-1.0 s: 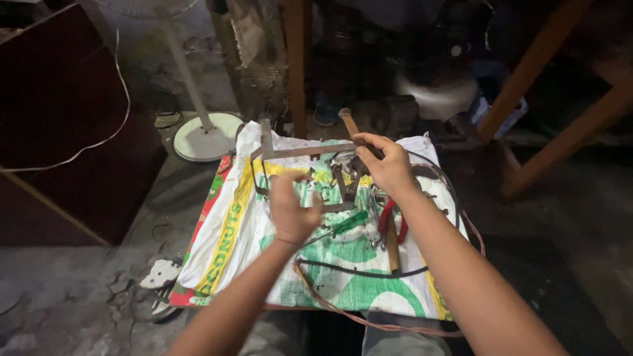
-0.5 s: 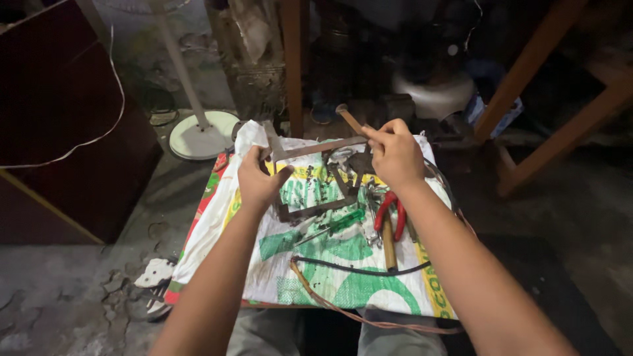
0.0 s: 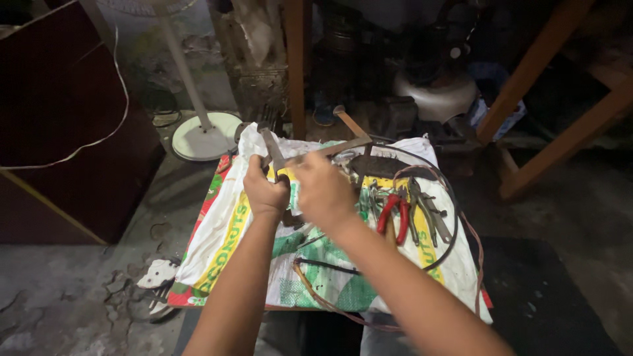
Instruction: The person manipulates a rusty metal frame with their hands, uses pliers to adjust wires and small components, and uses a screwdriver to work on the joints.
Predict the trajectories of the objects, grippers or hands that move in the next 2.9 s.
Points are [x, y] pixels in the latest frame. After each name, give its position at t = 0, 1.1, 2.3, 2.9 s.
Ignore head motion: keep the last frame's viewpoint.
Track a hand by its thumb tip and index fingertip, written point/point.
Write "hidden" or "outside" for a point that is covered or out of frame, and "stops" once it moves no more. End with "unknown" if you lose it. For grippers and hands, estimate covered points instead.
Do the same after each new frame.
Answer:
left hand: [283, 168]/[268, 164] [287, 182]/[269, 174] stops
right hand: [304, 183]/[288, 169] [366, 148]/[361, 146] [305, 178]/[286, 170] [307, 178]/[296, 166]

